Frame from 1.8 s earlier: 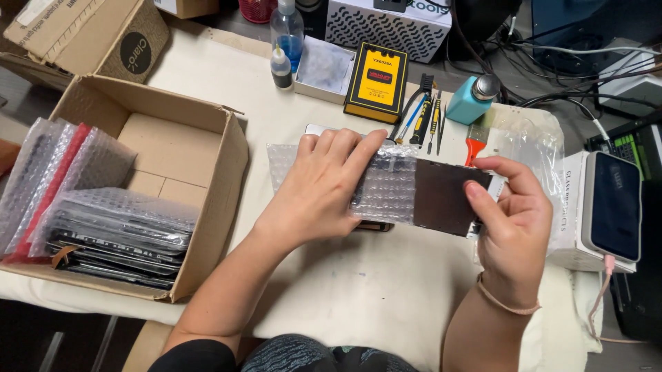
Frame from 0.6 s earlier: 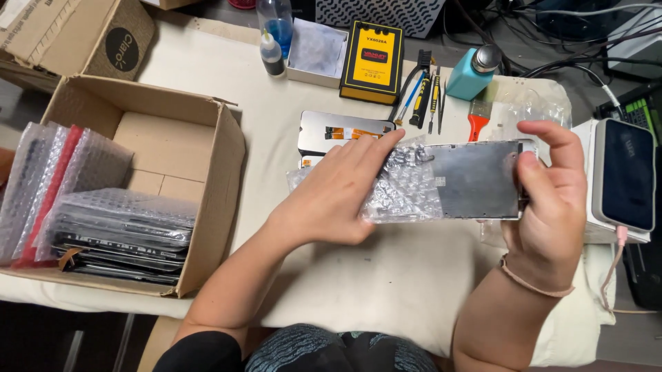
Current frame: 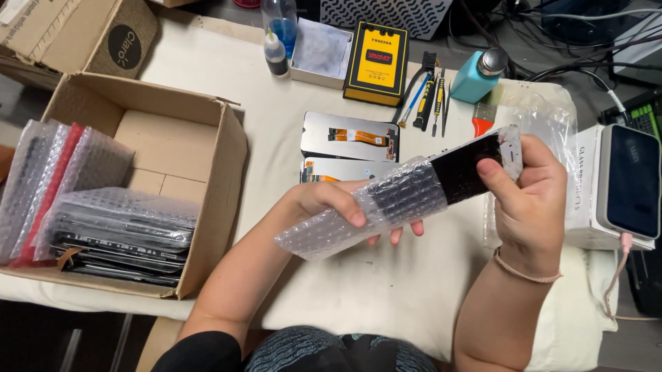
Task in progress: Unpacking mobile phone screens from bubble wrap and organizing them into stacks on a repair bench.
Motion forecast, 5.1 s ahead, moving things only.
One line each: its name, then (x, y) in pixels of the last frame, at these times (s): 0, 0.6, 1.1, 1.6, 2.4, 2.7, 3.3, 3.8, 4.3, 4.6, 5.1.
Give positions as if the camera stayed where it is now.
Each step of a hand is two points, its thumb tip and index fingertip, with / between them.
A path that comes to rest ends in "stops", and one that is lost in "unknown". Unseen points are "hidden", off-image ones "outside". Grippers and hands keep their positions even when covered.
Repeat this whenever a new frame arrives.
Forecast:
cracked white-framed phone screen: (434, 184) (420, 201) (434, 198) (448, 160) (480, 177) (490, 171) (480, 189) (498, 195) (429, 202) (440, 187) (507, 181)
bubble wrap sleeve: (362, 212) (358, 239) (368, 236) (371, 158) (383, 188) (377, 178) (371, 192) (351, 159) (298, 114) (297, 117) (320, 211)
left hand: (361, 226)/(427, 196) (397, 206)/(389, 198) (392, 206)/(386, 203) (344, 168)/(385, 122) (373, 217)/(394, 150) (390, 230)/(373, 141) (398, 174)/(391, 179) (388, 182)/(382, 167) (334, 150)/(364, 157) (340, 151)/(356, 166) (346, 231)/(345, 219)
right hand: (484, 157)/(493, 145) (450, 185)/(456, 174) (468, 177)/(478, 170) (492, 154)/(518, 136) (523, 144)/(524, 114) (551, 148)/(575, 117) (533, 166)/(564, 128) (542, 193)/(583, 185) (420, 234)/(480, 267) (454, 235)/(452, 247) (610, 208)/(567, 243)

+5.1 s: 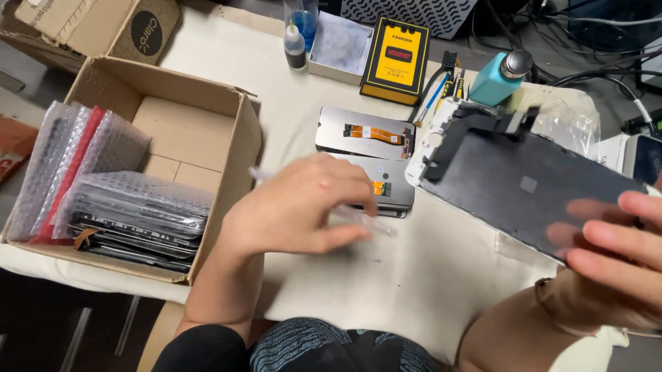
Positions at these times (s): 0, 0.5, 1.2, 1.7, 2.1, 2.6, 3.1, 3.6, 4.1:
cracked white-framed phone screen: (533, 191) (416, 117) (375, 131) stops
bubble wrap sleeve: (336, 209) (330, 285) (330, 285) (344, 269) (386, 273) (589, 167) (578, 179) (567, 192) (567, 192)
bubble wrap sleeve: (134, 198) (134, 198) (134, 198) (134, 198) (134, 198) (148, 201) (162, 204) (189, 188) (364, 99)
black phone screen with metal frame: (140, 205) (140, 205) (140, 205) (140, 205) (140, 205) (158, 203) (175, 201) (225, 169) (359, 102)
left hand: (369, 232)/(367, 219) (351, 120)/(351, 96) (334, 134)/(322, 114) (336, 97)/(322, 80) (332, 98)/(323, 82) (258, 167)/(238, 137) (159, 197)/(175, 169) (151, 162)/(157, 165) (382, 202)/(321, 34)
right hand: (642, 226)/(592, 259) (463, 147)/(442, 137) (423, 164)/(428, 123) (339, 297)/(353, 256) (377, 310)/(400, 258) (546, 162)/(586, 179) (506, 141)/(499, 136) (362, 198)/(355, 159) (407, 161)/(392, 138)

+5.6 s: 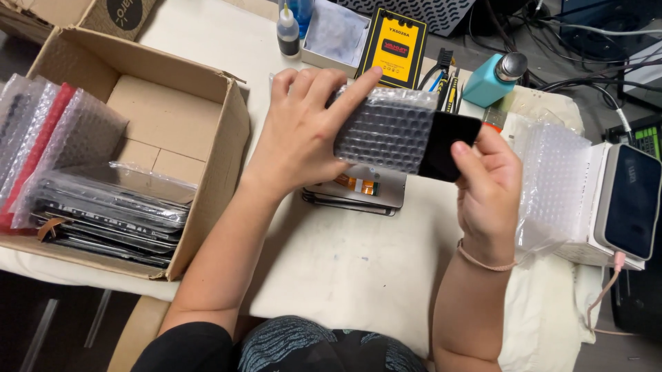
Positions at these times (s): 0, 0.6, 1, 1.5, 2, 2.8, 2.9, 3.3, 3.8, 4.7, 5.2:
bubble wrap sleeve: (357, 126) (361, 174) (387, 266) (387, 266) (387, 266) (387, 266) (387, 266) (387, 266) (379, 265) hidden hidden
black phone screen with metal frame: (403, 136) (529, 115) (431, 117) (412, 112) (417, 111) (382, 111) (377, 114) (366, 125) stops
left hand: (369, 144)/(376, 71) (333, 226)/(351, 128) (349, 114)/(350, 84) (328, 107)/(336, 111) (336, 104)/(332, 123) (328, 108)/(330, 107) (325, 112)/(327, 112) (312, 120)/(319, 124) (295, 102)/(314, 107) (69, 160)/(89, 145) (139, 183)/(148, 188)
right hand: (456, 144)/(454, 123) (584, 139)/(588, 152) (488, 132)/(485, 121) (487, 131)/(469, 126) (498, 139)/(474, 138) (428, 126)/(438, 125) (427, 130)/(430, 130) (429, 144)/(410, 149) (371, 302)/(394, 244) unknown

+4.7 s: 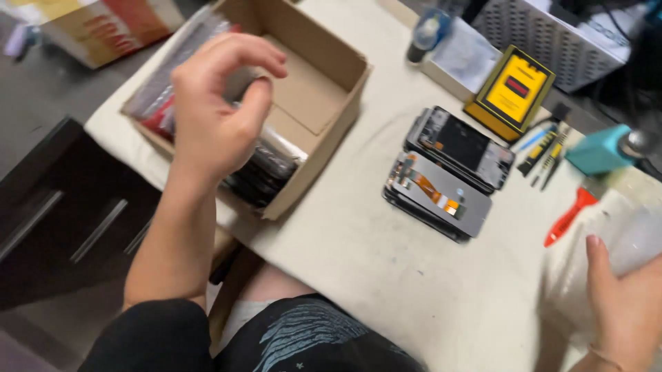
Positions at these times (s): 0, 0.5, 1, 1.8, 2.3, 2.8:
black-bordered front glass panel: hidden (257, 141) (465, 147) (528, 181) (545, 199) (549, 210)
clear plastic sleeve: hidden (260, 141) (458, 151) (512, 186) (524, 206) (527, 217)
left hand: (267, 82)/(289, 76) (268, 125)/(270, 133) (425, 114)/(435, 111) (537, 143)/(555, 131) (545, 169)/(557, 165) (560, 186)/(566, 182)

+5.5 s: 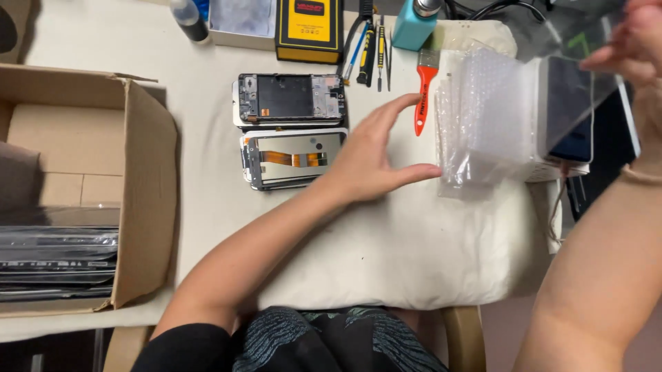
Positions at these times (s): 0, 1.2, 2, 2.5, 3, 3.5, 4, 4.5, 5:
clear plastic sleeve: (579, 72) (479, 133) stops
silver-backed phone screen with black cable: hidden hidden (73, 239) (73, 239) (61, 225) (63, 215) (241, 166) (369, 181) hidden
clear plastic sleeve: hidden hidden (73, 238) (73, 238) (63, 224) (65, 214) (254, 161) (374, 178) (353, 212)
left hand: (439, 174)/(421, 97) (459, 119)/(436, 120) (404, 177)/(378, 113) (44, 202)/(58, 172) (38, 205)/(50, 204) (61, 210)/(54, 210) (199, 188)/(192, 157) (297, 209)/(293, 182) (317, 207)/(321, 191)
right hand: (631, 16)/(622, 5) (611, 88)/(618, 66) (488, 147)/(544, 101) (227, 225)/(201, 177) (232, 215)/(206, 185) (235, 195)/(211, 172) (285, 168)/(290, 148) (435, 154)/(432, 143) (334, 215)/(355, 162)

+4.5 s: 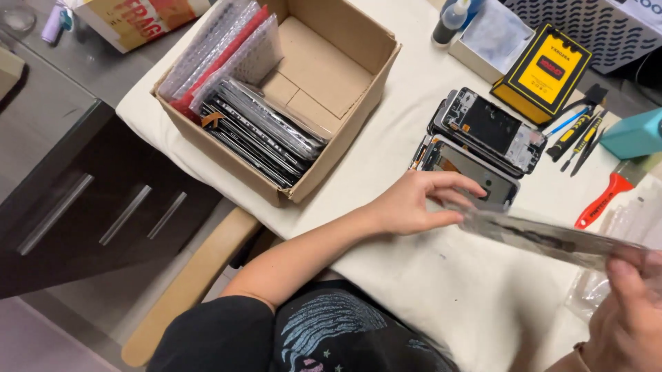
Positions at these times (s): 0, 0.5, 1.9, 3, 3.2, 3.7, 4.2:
silver-backed phone screen with black cable: (553, 240) hidden (633, 250) (473, 181) stops
clear plastic sleeve: (548, 240) (500, 253) (404, 237) (474, 272) (474, 271) outside (640, 265)
left hand: (462, 219)/(480, 196) (481, 229)/(496, 219) (393, 257)/(412, 244) (443, 290)/(471, 273) (452, 272)/(456, 275) (489, 327)/(497, 316) (456, 290)/(469, 273)
right hand: (624, 258)/(622, 246) (493, 245)/(546, 216) outside (586, 295)/(571, 286) (616, 329)/(605, 318) outside outside

